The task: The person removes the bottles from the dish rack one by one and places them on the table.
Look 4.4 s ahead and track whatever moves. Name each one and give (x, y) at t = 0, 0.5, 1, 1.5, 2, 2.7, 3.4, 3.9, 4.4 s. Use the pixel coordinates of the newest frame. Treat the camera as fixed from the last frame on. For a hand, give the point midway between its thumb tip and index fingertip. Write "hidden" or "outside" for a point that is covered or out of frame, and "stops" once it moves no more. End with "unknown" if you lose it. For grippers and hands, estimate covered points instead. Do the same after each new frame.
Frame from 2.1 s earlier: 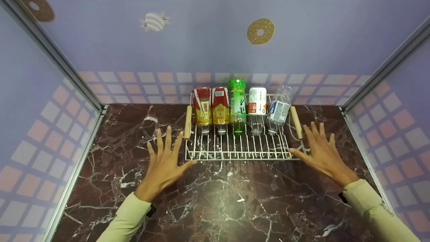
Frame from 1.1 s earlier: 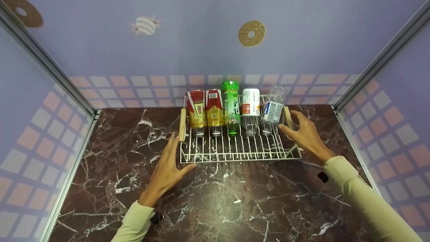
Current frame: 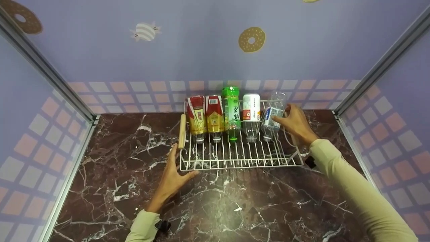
clear water bottle with blue label: (273, 117) (273, 117) (271, 117) (273, 115) (277, 124) (278, 138) (272, 159) (265, 162) (260, 164)
right hand: (275, 110) (270, 109) (269, 107) (274, 106) (278, 117) (279, 134) (273, 152) (267, 158) (262, 162)

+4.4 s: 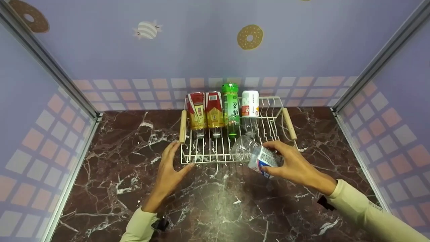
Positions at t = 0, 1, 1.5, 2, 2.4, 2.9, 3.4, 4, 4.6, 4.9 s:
clear water bottle with blue label: (258, 157) (245, 168) (239, 173) (236, 180) (235, 182) (234, 183) (233, 184) (227, 178) (211, 163) (198, 152)
left hand: (185, 150) (211, 163) (221, 173) (228, 177) (230, 180) (232, 182) (233, 181) (225, 178) (206, 164) (193, 155)
right hand: (260, 155) (245, 165) (242, 171) (238, 177) (235, 180) (233, 182) (232, 183) (238, 173) (247, 154) (251, 149)

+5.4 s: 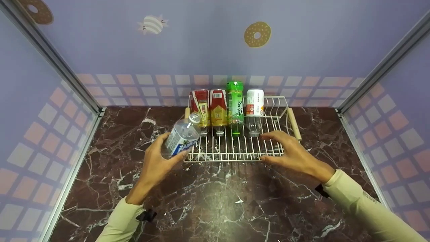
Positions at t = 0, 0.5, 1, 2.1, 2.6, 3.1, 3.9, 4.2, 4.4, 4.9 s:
clear water bottle with blue label: (181, 137) (168, 133) (162, 133) (167, 119) stops
left hand: (177, 140) (165, 137) (160, 133) (166, 121) (165, 119) (162, 121) (162, 132) (166, 137) (171, 140) (181, 147)
right hand: (259, 145) (262, 141) (264, 138) (265, 135) (267, 135) (268, 133) (268, 125) (268, 119) (268, 116) (264, 114)

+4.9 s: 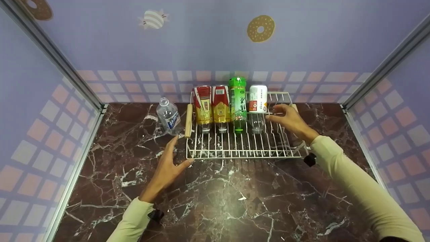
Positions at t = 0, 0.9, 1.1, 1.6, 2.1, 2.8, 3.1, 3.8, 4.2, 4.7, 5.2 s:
clear bottle with white and red label: (257, 108) (257, 108) (257, 108) (257, 108) (258, 107) (267, 110) (269, 114) (271, 127) (272, 134) (269, 143) (263, 150)
left hand: (183, 144) (192, 142) stops
right hand: (267, 110) (256, 108) (254, 110) (254, 111) (256, 110) (267, 113) (269, 116) (272, 129) (272, 137) (269, 144) (267, 153)

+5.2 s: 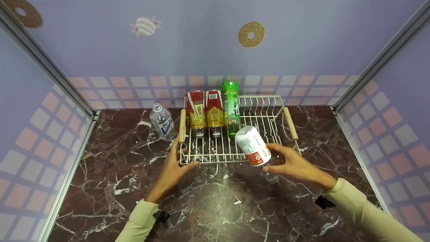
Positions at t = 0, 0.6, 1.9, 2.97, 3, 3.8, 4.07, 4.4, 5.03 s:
clear bottle with white and red label: (257, 153) (251, 161) (246, 172) (242, 179) (242, 179) (242, 182) (243, 182) (241, 180) (224, 173)
left hand: (186, 146) (186, 146) (208, 161) (231, 179) (232, 179) (240, 184) (240, 183) (235, 181) (220, 175)
right hand: (260, 156) (260, 160) (254, 167) (249, 174) (249, 175) (246, 178) (247, 178) (250, 171) (254, 163)

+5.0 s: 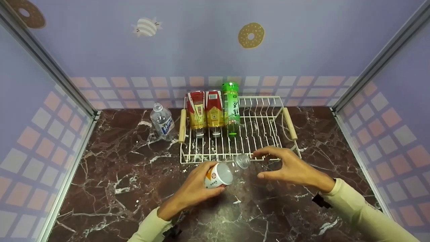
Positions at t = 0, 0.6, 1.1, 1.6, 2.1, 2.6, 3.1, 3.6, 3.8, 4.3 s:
clear bottle with white and red label: (224, 173) (208, 168) (198, 167) (183, 165) (167, 162) (156, 158) (150, 153) (148, 145) (146, 144) (145, 140)
left hand: (220, 175) (206, 170) (196, 169) (182, 167) (167, 163) (156, 158) (149, 152) (148, 144) (147, 142) (145, 138)
right hand: (254, 163) (256, 159) (256, 157) (255, 155) (255, 154) (256, 154) (257, 153) (258, 149) (258, 146) (259, 144)

